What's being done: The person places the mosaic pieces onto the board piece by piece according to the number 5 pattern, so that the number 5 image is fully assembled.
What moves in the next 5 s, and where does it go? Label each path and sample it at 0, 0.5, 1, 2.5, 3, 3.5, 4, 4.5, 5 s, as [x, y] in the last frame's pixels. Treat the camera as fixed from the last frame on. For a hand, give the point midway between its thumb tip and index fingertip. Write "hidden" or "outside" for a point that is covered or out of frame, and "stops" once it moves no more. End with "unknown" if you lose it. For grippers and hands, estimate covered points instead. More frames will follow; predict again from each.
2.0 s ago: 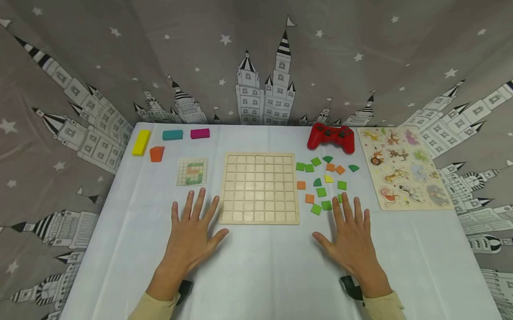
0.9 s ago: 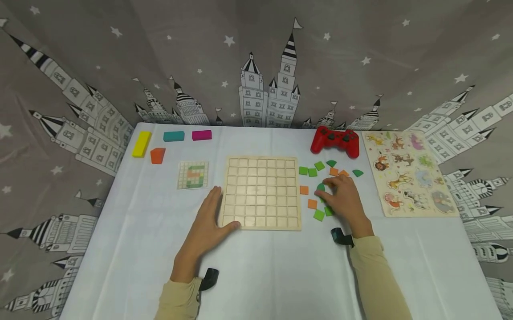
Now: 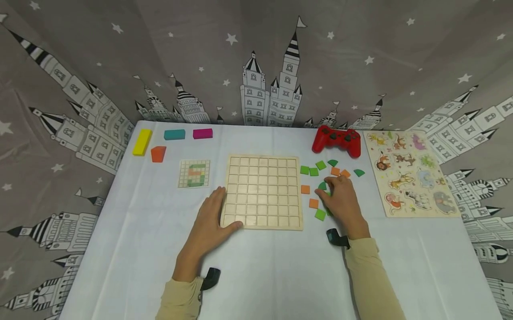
dark green quarter-circle tile: [322, 187] [321, 186] [309, 182] [253, 171] stops
right hand: [311, 187] [312, 188] [300, 184] [244, 171] [245, 171] [278, 171] [334, 176] [337, 176] [330, 173]

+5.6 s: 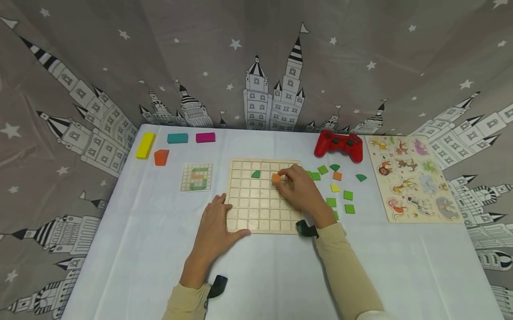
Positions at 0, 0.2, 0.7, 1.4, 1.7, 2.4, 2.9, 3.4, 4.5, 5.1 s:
orange square tile: [277, 178] [262, 181] [256, 183] stops
orange square tile: [308, 194] [308, 194] [308, 194] [308, 194] [308, 194] [308, 194] [307, 194] [307, 194] [267, 190] [255, 192]
right hand: [268, 180] [254, 181] [248, 184] [247, 183] [248, 183] [247, 181] [287, 185] [300, 194] [261, 191] [248, 193]

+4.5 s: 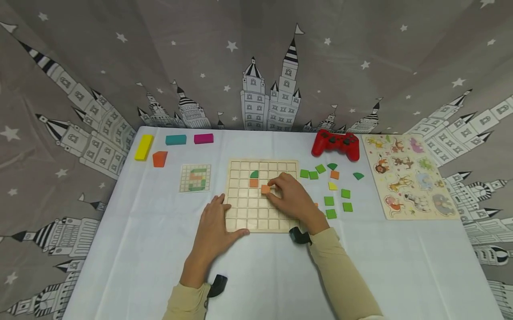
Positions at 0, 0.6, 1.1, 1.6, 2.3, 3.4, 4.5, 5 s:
orange square tile: [265, 189] [254, 192] stops
orange square tile: [316, 205] [316, 205] [316, 205] [316, 205] [316, 205] [313, 205] [282, 195] [263, 192]
right hand: [259, 191] [246, 193] [246, 193] [249, 193] [307, 205] [306, 206] [275, 196] [257, 193]

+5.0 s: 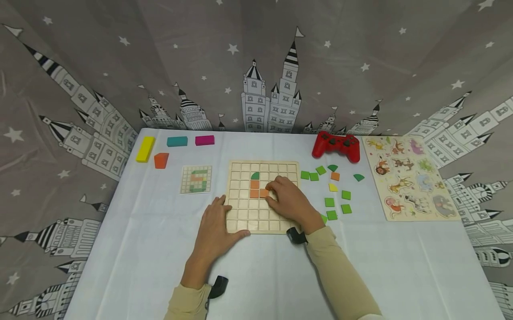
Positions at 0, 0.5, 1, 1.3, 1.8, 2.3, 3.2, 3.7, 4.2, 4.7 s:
orange square tile: [335, 177] [335, 177] [335, 177] [335, 177] [335, 177] [335, 177] [335, 176] [335, 177] [302, 186] [277, 194]
right hand: [258, 194] [258, 194] [258, 194] [258, 194] [266, 193] [324, 179] [328, 179] [327, 178] [296, 187] [270, 195]

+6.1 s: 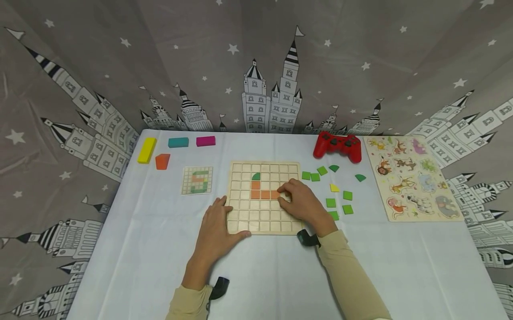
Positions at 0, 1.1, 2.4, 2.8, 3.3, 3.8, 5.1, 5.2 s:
light green square tile: [316, 177] [316, 177] [316, 177] [314, 178] [309, 177] [274, 177] [265, 176] [265, 176]
right hand: [269, 196] [269, 196] [307, 178] [307, 180] [301, 178] [267, 178] [258, 176] [259, 175]

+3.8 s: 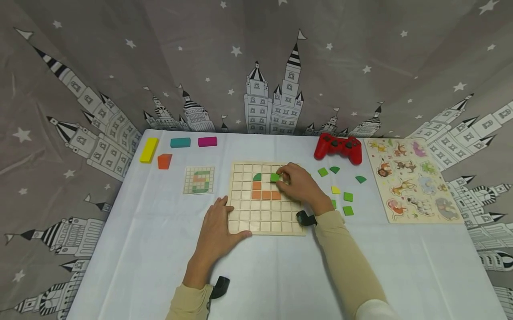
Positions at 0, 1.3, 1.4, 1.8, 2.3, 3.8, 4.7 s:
light green square tile: [307, 177] [307, 177] [307, 177] [307, 177] [307, 177] [286, 174] [275, 177]
right hand: [268, 179] [259, 176] [260, 176] [288, 175] [300, 178] [279, 175] [268, 177]

